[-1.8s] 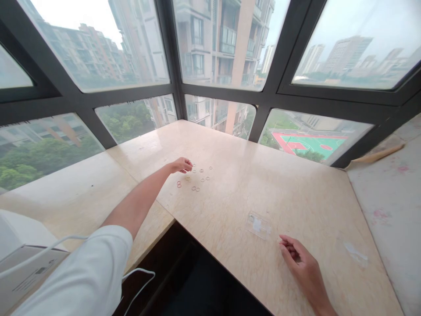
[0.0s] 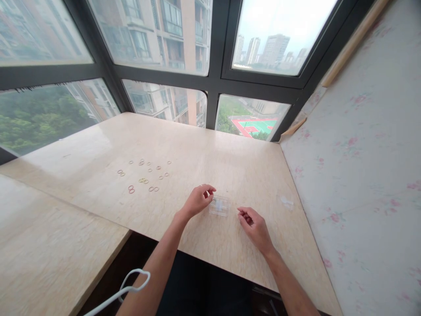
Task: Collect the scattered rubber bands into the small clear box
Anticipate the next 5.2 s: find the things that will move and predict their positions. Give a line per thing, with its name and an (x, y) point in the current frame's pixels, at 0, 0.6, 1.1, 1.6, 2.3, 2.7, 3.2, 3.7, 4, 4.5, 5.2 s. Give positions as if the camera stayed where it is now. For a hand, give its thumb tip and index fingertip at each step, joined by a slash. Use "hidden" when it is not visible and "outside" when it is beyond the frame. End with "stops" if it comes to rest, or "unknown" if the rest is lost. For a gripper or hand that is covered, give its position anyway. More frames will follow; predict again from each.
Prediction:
light green rubber band: (150, 169) (150, 169) (150, 169) (151, 172) (151, 175) (167, 175) (213, 186) (217, 197) hidden hidden hidden
left hand: (213, 195)/(217, 193) (193, 205)/(194, 207) (188, 204)/(191, 204) (187, 203)/(188, 206) (187, 202)/(190, 203) (187, 201)/(190, 200) (186, 198)/(189, 200) (187, 199)/(189, 200) (186, 199)/(188, 199) (164, 173)/(165, 171) (124, 165)/(128, 160)
right hand: (241, 215)/(237, 212) (241, 214)/(240, 209) (189, 187)/(186, 179) (150, 174)/(142, 171) (151, 175)/(150, 171) (166, 176)/(170, 173) (212, 188)/(214, 184) (220, 197)/(219, 195) (236, 199)/(240, 200) (247, 206)/(250, 206) (251, 205)/(255, 204)

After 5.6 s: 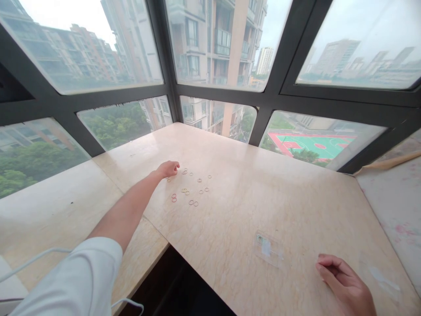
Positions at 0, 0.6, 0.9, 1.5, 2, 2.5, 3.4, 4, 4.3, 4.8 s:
light green rubber band: (178, 169) (187, 174) (216, 179) (272, 228) hidden hidden hidden hidden hidden hidden
light green rubber band: (191, 174) (191, 174) (191, 174) (191, 174) (191, 174) (191, 174) (191, 174) (191, 175) (194, 179) (233, 197)
left hand: (175, 173)/(179, 170) (187, 175)/(187, 172) (217, 181)/(216, 177) (272, 230)/(272, 228) (255, 230)/(258, 230) (239, 231)/(243, 230) (236, 229)/(238, 232) (235, 228)/(241, 227) (234, 228)/(240, 225) (233, 224)/(238, 221)
right hand: (318, 264)/(321, 261) (319, 263)/(321, 260) (321, 263)/(323, 262) (323, 264)/(325, 264) (322, 264)/(324, 264) (323, 259)/(327, 259) (192, 178)/(188, 175) (195, 177)/(191, 177) (195, 179)/(195, 177) (236, 200)/(235, 195)

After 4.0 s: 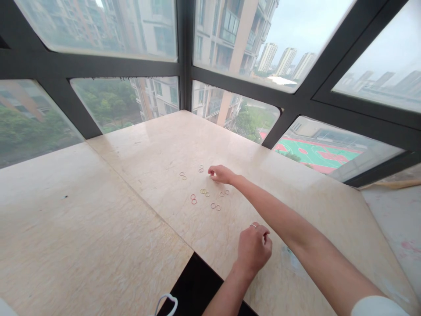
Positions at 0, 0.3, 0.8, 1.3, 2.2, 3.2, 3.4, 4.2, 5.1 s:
light green rubber band: (209, 174) (216, 179) (272, 208) (300, 245) hidden hidden hidden hidden hidden
dark green rubber band: (201, 169) (201, 169) (201, 169) (201, 169) (201, 169) hidden hidden (204, 168) (284, 202)
left hand: (264, 237)/(269, 236) (263, 237)/(269, 234) (261, 233)/(267, 230) (264, 233)/(267, 232) (233, 182)/(234, 178) (203, 166)/(204, 162) (199, 167)/(203, 164) (204, 170)/(208, 167) (293, 207)/(289, 203)
right hand: (213, 177)/(209, 176) (218, 180)/(217, 178) (278, 212)/(272, 205) (307, 250)/(300, 242) (328, 258)/(320, 250) (324, 256)/(317, 249) stops

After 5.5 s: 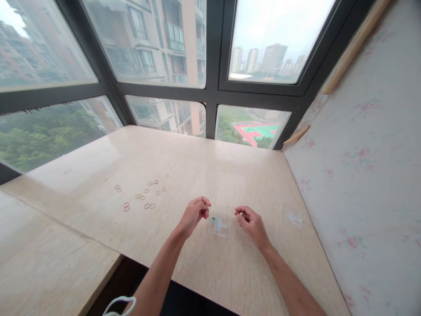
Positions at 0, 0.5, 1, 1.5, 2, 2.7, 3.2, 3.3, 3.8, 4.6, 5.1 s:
dark green rubber band: (210, 209) (213, 214) (213, 220) stops
brown rubber band: (164, 189) (164, 189) (164, 189) (164, 189) (164, 189) (164, 189) (165, 187) (165, 187) (166, 186) (209, 200) hidden
left hand: (207, 206)/(208, 206) (212, 213)/(213, 214) (213, 215)/(213, 209) (193, 215)/(194, 217) (190, 217)/(192, 221) (187, 219)/(191, 222) (186, 218)/(189, 222) (186, 219)/(189, 222) (186, 217)/(190, 220) stops
right hand: (238, 214)/(235, 212) (238, 214)/(235, 212) (237, 215)/(235, 213) (238, 216)/(235, 213) (237, 216)/(237, 213) (221, 200)/(221, 195) (163, 194)/(154, 186) (162, 193)/(154, 185) (172, 191)/(167, 188) (208, 201)/(208, 199) (229, 218)/(225, 212)

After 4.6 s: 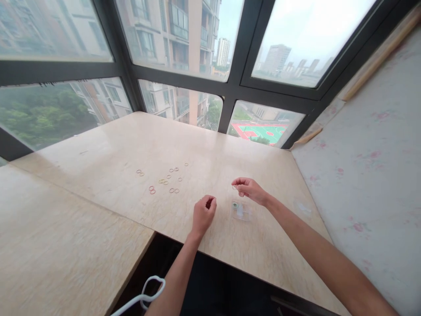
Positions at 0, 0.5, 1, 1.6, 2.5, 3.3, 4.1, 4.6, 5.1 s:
brown rubber band: (180, 179) (180, 179) (180, 179) (180, 180) (179, 182) (246, 198) hidden hidden hidden
left hand: (214, 200)/(216, 203) (216, 199)/(216, 203) (216, 200)/(217, 203) (181, 178)/(181, 177) (178, 183)/(179, 184) (245, 199)/(246, 201) (229, 204)/(230, 205) (220, 213)/(221, 213) (218, 213)/(218, 217)
right hand: (235, 187)/(232, 186) (253, 203)/(248, 198) (260, 204)/(264, 207) (261, 206)/(263, 207) (262, 205)/(264, 207) (262, 205)/(263, 206) (261, 207)/(262, 208) (235, 199)/(235, 198) (181, 195)/(178, 192)

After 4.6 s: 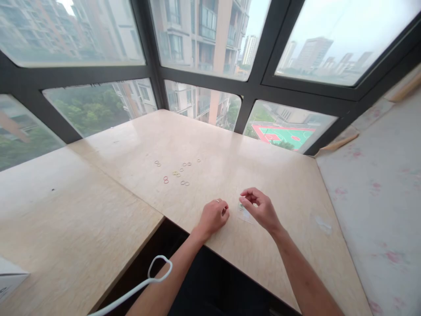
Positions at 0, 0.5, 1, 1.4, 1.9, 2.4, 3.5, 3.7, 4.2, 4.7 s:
brown rubber band: (187, 184) (187, 184) (195, 190) (219, 187) (253, 204) hidden hidden hidden hidden hidden
dark brown rubber band: (189, 164) (189, 164) (189, 164) (189, 164) (189, 164) (189, 164) (189, 164) (189, 164) (187, 164) (208, 166)
left hand: (225, 210)/(227, 211) (224, 210)/(224, 214) (224, 207)/(226, 208) (223, 207)/(226, 207) (224, 207)/(226, 208) (224, 206)/(226, 208) (186, 164)/(189, 164) (187, 165)/(189, 166) (186, 165)/(186, 166) (206, 167)/(206, 167)
right hand: (241, 198)/(241, 197) (191, 188)/(188, 185) (198, 193)/(196, 193) (218, 189)/(220, 189) (256, 207)/(255, 207) (257, 206)/(256, 206) (267, 201)/(269, 202) stops

